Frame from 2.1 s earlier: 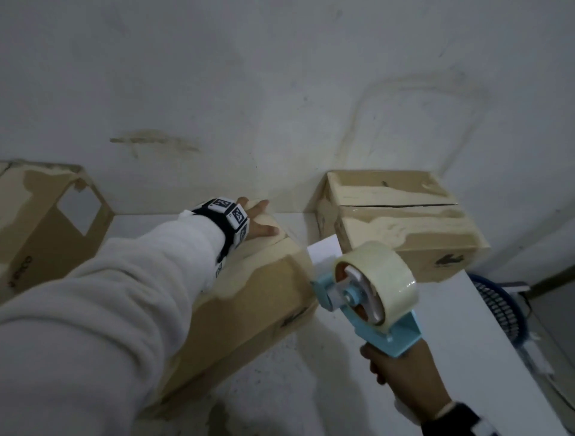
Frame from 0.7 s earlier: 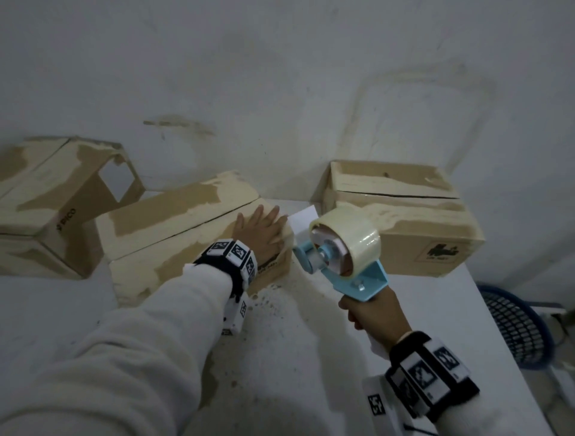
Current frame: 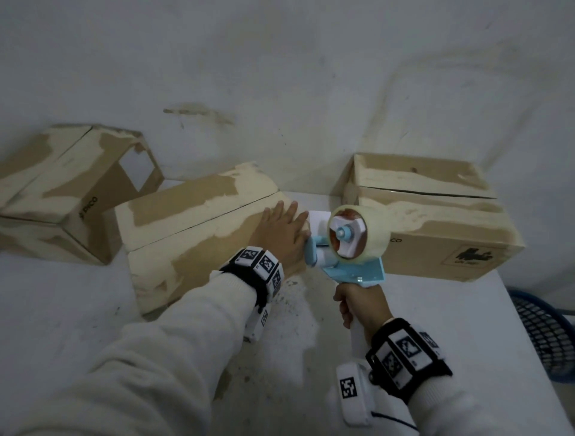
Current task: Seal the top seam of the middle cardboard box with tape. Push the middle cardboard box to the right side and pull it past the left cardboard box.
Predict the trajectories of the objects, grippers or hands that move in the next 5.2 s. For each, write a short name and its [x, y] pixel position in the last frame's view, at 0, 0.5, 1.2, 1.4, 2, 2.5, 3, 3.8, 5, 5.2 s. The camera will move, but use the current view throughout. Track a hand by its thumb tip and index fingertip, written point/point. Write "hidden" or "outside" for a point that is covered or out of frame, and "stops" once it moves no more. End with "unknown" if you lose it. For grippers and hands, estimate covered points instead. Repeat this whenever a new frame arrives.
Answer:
blue tape dispenser with clear tape roll: [352, 245] [337, 317] [317, 346] [313, 332] stops
PICO cardboard box with torn top: [207, 238] [206, 238] [231, 228] [232, 228] [232, 230] [227, 234] [221, 240] [233, 241] [219, 236] [214, 233]
left hand: [306, 229]/[304, 207] [312, 234]/[300, 208] [322, 254]/[313, 211] [301, 243]/[281, 207] [184, 247]/[160, 225] [150, 228]/[144, 209] [158, 230]/[160, 201] [169, 180]/[170, 162] [154, 205]/[164, 200] [156, 220]/[158, 207]
right hand: [339, 303]/[345, 302] [360, 345]/[364, 331] [356, 341]/[343, 316] [347, 293]/[336, 272] [301, 231]/[311, 214] [310, 237]/[310, 223] [304, 235]/[296, 216] [298, 183]/[291, 173] [283, 219]/[281, 226] [276, 235]/[279, 241]

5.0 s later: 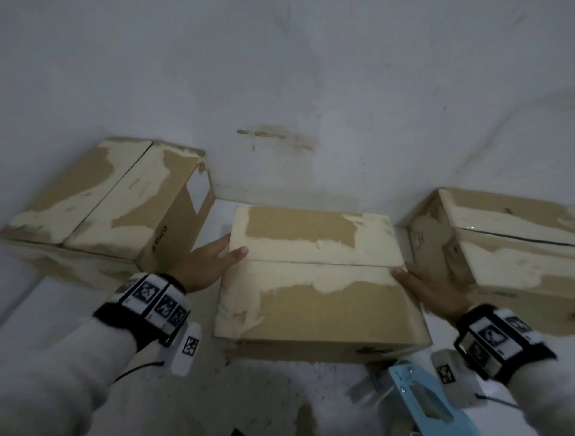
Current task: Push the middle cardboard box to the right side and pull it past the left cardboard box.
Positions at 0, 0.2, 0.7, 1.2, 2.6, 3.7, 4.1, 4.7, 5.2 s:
PICO cardboard box with torn top: [317, 283] [316, 282] [317, 238] [317, 241] [319, 245] [318, 241] [316, 242] [352, 245] [366, 237]
left hand: [249, 246]/[247, 235] [255, 265]/[244, 245] [264, 216]/[256, 202] [244, 251]/[239, 236] [234, 244]/[229, 261] [305, 241]/[290, 209] [277, 229]/[264, 204] [330, 240]/[299, 204] [348, 233]/[314, 199]
right hand: [394, 268]/[384, 274] [401, 293]/[385, 292] [388, 244]/[379, 245] [385, 285]/[394, 262] [404, 278]/[403, 300] [298, 247]/[317, 215] [352, 246]/[369, 222] [388, 266]/[404, 236] [407, 251]/[416, 228]

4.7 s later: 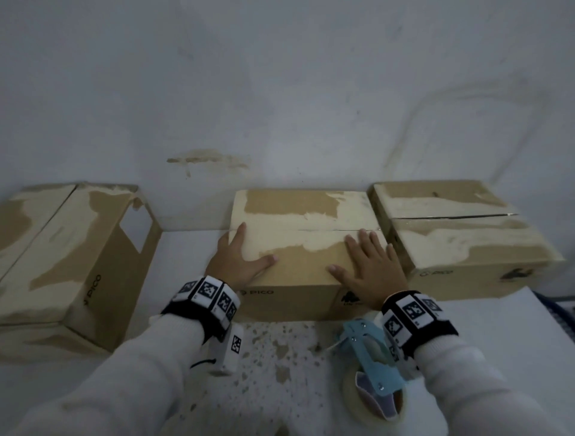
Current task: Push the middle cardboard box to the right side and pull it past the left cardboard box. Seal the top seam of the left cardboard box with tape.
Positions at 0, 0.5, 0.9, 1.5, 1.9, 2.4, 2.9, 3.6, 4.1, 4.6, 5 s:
blue tape dispenser with clear tape roll: [371, 370] [371, 370] [371, 370] [371, 370] [371, 370] [371, 370] [371, 370] [380, 346] [357, 348] [364, 274] [263, 257]
PICO cardboard box with torn top: [304, 252] [317, 241] [324, 241] stops
PICO cardboard box with white label: [70, 268] [70, 268] [70, 268] [26, 270] [34, 271] [106, 302] [141, 359] [131, 363] stops
left hand: [276, 253]/[242, 222] [293, 242]/[257, 215] [276, 261]/[259, 237] [47, 326]/[28, 254] [51, 340]/[44, 275] [166, 351]/[158, 300] [228, 399]/[204, 345] [319, 317]/[302, 264] [305, 317]/[305, 266] [265, 259]/[263, 283] [192, 288]/[219, 326]
right hand: [331, 268]/[347, 235] [348, 250]/[357, 225] [324, 255]/[322, 248] [70, 318]/[72, 277] [90, 322]/[74, 290] [202, 325]/[187, 306] [266, 371]/[244, 352] [427, 379]/[412, 329] [405, 393]/[401, 368] [379, 350]/[380, 331] [284, 349]/[283, 329]

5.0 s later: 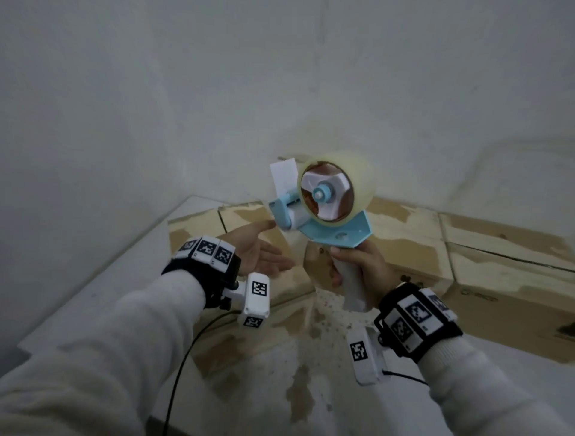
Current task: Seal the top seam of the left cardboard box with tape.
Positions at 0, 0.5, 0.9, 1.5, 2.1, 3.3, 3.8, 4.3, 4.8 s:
blue tape dispenser with clear tape roll: [329, 203] [278, 199] [266, 206] [256, 216] [253, 218] [273, 243] [249, 204] [257, 207] [258, 207]
PICO cardboard box with white label: [247, 274] [247, 274] [247, 274] [247, 274] [247, 274] [228, 269] [204, 222] [209, 227] [211, 228]
left hand: [280, 221]/[285, 258] [226, 202]/[236, 201] [212, 184]/[215, 174] [210, 205]/[216, 206] [210, 213]/[217, 220] [225, 215]/[232, 205] [228, 289]/[218, 233] [230, 278]/[222, 232] [233, 275]/[220, 229]
right hand: [326, 257]/[329, 250] [250, 234]/[259, 231] [233, 236]/[237, 232] [229, 237]/[229, 235] [228, 235]/[226, 232] [243, 272]/[244, 275] [231, 232]/[239, 234] [242, 241]/[242, 249] [241, 239]/[243, 245]

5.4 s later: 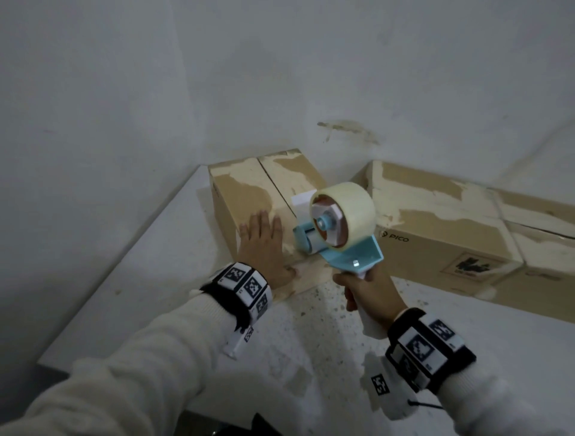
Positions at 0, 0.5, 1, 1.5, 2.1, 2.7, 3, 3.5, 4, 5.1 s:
blue tape dispenser with clear tape roll: [338, 227] [335, 225] [355, 258] [360, 264] [349, 262] [349, 263] [374, 268] [367, 218] [309, 191] [268, 209]
PICO cardboard box with white label: [274, 216] [274, 212] [274, 206] [276, 205] [279, 202] [276, 204] [277, 202] [266, 221] [254, 213] [254, 213]
left hand: [298, 269]/[276, 213] [296, 264]/[309, 222] [291, 258]/[305, 209] [314, 238]/[306, 206] [312, 239]/[305, 209] [310, 240]/[303, 210] [324, 243]/[303, 214] [256, 283]/[271, 235] [235, 171]/[251, 201] [173, 184]/[176, 190]
right hand: [337, 278]/[340, 276] [329, 274]/[336, 270] [353, 309]/[359, 305] [355, 313]/[360, 307] [343, 313]/[352, 308] [340, 312]/[348, 312] [357, 316]/[366, 316] [357, 270]/[365, 269] [306, 245]/[310, 241] [265, 250]/[266, 238]

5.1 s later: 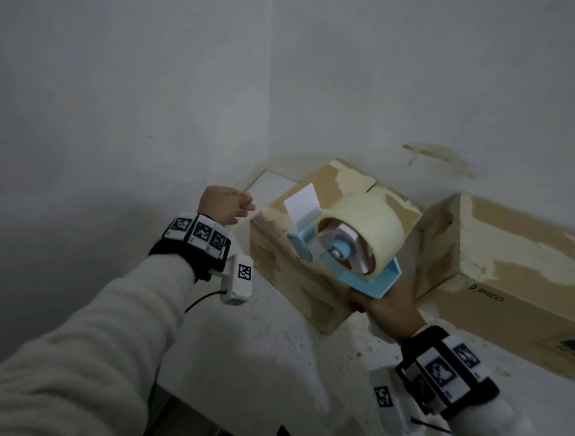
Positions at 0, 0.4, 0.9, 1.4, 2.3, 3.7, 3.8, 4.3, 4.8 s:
blue tape dispenser with clear tape roll: [352, 245] [334, 241] [332, 243] [333, 240] [424, 327] [401, 327] [402, 326] [404, 333] [447, 318]
PICO cardboard box with white label: [328, 238] [328, 238] [328, 238] [335, 237] [341, 243] [353, 247] [359, 250] [366, 261] [357, 258]
left hand: [251, 198]/[253, 205] [244, 213]/[250, 218] [250, 224]/[242, 234] [281, 236]/[266, 199] [357, 293]/[345, 250] [355, 311]/[336, 279] [356, 311]/[337, 272] [365, 312]/[338, 268] [344, 319]/[327, 282]
right hand: [342, 289]/[347, 277] [333, 286]/[333, 266] [331, 285]/[332, 254] [334, 292]/[340, 279] [438, 394]/[438, 380] [405, 384]/[417, 383] [406, 383]/[417, 383] [404, 392]/[412, 391] [444, 378]/[455, 376]

